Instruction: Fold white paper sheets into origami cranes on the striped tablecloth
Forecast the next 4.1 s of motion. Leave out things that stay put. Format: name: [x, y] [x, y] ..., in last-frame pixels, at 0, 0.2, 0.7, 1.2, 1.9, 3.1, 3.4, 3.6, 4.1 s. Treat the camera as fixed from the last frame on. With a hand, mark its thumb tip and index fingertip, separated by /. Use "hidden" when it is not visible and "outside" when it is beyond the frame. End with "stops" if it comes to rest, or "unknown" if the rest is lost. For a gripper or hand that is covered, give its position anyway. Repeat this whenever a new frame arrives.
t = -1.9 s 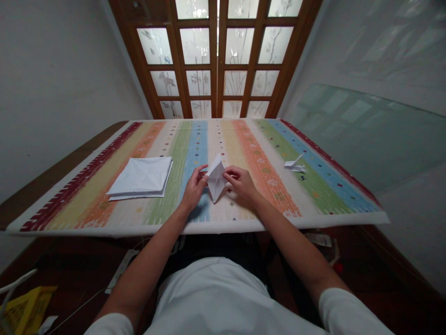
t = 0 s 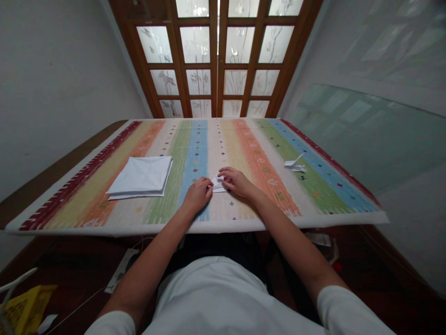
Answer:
left hand: [210, 187]/[214, 188] [209, 188]/[213, 188] [208, 188]/[213, 187] [209, 189]/[213, 190] [219, 195]/[217, 191] [215, 189]/[217, 187] [213, 191]/[215, 189] stops
right hand: [223, 182]/[216, 180] [222, 184]/[215, 184] [223, 186]/[216, 184] [223, 186]/[219, 188] [223, 187]/[220, 190] [223, 178]/[220, 178] [221, 183]/[220, 185] [221, 186]/[219, 189] [221, 198]/[223, 193]

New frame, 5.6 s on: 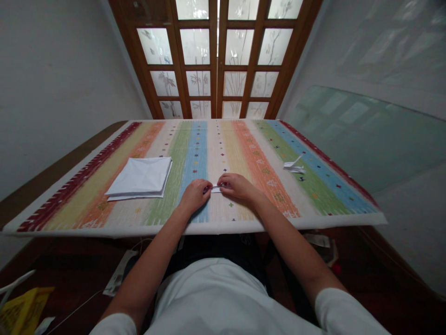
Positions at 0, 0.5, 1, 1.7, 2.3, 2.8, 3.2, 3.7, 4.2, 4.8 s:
white paper crane with spread wings: [216, 189] [218, 189] [217, 187] [218, 188] [219, 189] [214, 176] [215, 178] [216, 181] stops
left hand: [209, 191]/[212, 190] [209, 190]/[214, 193] [213, 192]/[214, 193] [211, 186]/[212, 189] [215, 188]/[217, 188] [212, 180]/[208, 178] [217, 185]/[211, 180] [214, 178]/[212, 183] [210, 178]/[206, 172] [213, 179]/[208, 177]
right hand: [221, 189]/[217, 189] [220, 194]/[217, 192] [220, 190]/[218, 189] [220, 182]/[218, 186] [222, 186]/[219, 186] [222, 173]/[225, 174] [218, 177]/[219, 178] [219, 178]/[218, 179] [217, 182]/[215, 178] [215, 181]/[220, 176]

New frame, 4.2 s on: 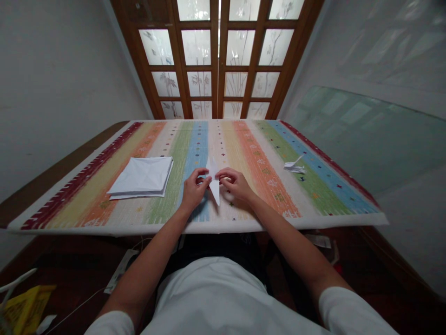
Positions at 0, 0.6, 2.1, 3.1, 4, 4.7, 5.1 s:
white paper crane with spread wings: [214, 181] [214, 182] [212, 179] [217, 176] stops
left hand: [210, 178]/[207, 172] [213, 179]/[209, 177] [209, 177]/[207, 173] [215, 180]/[211, 179] [216, 181]/[217, 178] [218, 182]/[217, 176] [215, 180]/[215, 174]

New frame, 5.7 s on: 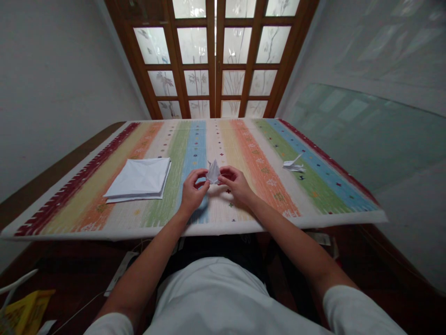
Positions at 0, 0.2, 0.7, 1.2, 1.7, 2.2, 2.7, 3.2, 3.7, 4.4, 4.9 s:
white paper crane with spread wings: [213, 174] [212, 175] [212, 175] [209, 177] [212, 179] stops
left hand: [209, 181]/[209, 174] [208, 182]/[209, 174] [206, 181]/[209, 177] [215, 183]/[213, 176] [211, 183]/[212, 178] [220, 188]/[213, 183] [218, 187]/[213, 184] [218, 188]/[214, 185] [218, 188]/[214, 184] [218, 184]/[212, 184] [207, 178]/[205, 182]

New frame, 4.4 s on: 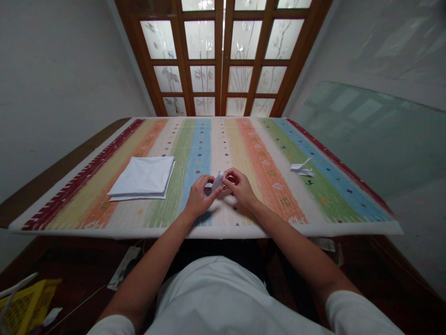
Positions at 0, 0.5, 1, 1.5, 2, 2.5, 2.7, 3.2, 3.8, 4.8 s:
left hand: [222, 186]/[216, 185] [211, 179]/[209, 183] [209, 181]/[212, 181] [211, 180]/[209, 178] [214, 183]/[211, 178] [214, 182]/[210, 177] [212, 180]/[210, 179] [215, 183]/[211, 176] [211, 178]/[209, 175] [211, 176]/[211, 176]
right hand: [219, 180]/[224, 180] [222, 180]/[222, 177] [220, 179]/[224, 179] [221, 179]/[221, 178] [219, 183]/[219, 178] [222, 181]/[223, 177] [221, 181]/[223, 177] [225, 176]/[225, 172] [232, 171]/[232, 168] [232, 172]/[233, 171]

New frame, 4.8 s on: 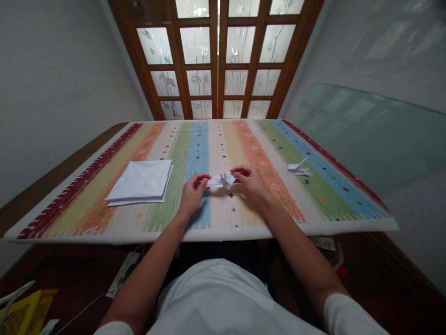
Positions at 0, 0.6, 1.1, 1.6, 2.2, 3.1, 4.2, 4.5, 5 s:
white paper crane with spread wings: [222, 181] [288, 164] [282, 166] [282, 166] [283, 167] [295, 164] stops
creased white paper sheet: [141, 181] [141, 181] [141, 181] [141, 178] [146, 178] [228, 192] [226, 188] [224, 185] [225, 184]
left hand: [209, 178]/[209, 178] [198, 183]/[201, 180] [149, 202]/[155, 187] [147, 196]/[149, 198] [133, 171]/[135, 170] [215, 218]/[225, 199] [227, 208]/[224, 201] [229, 206]/[225, 202] [223, 196]/[227, 195]
right hand: [230, 174]/[231, 173] [297, 153]/[293, 154] [298, 147]/[295, 143] [285, 149]/[283, 148] [278, 168]/[274, 168] [254, 204]/[245, 203] [244, 212]/[237, 205] [241, 199]/[239, 200] [237, 188]/[237, 188]

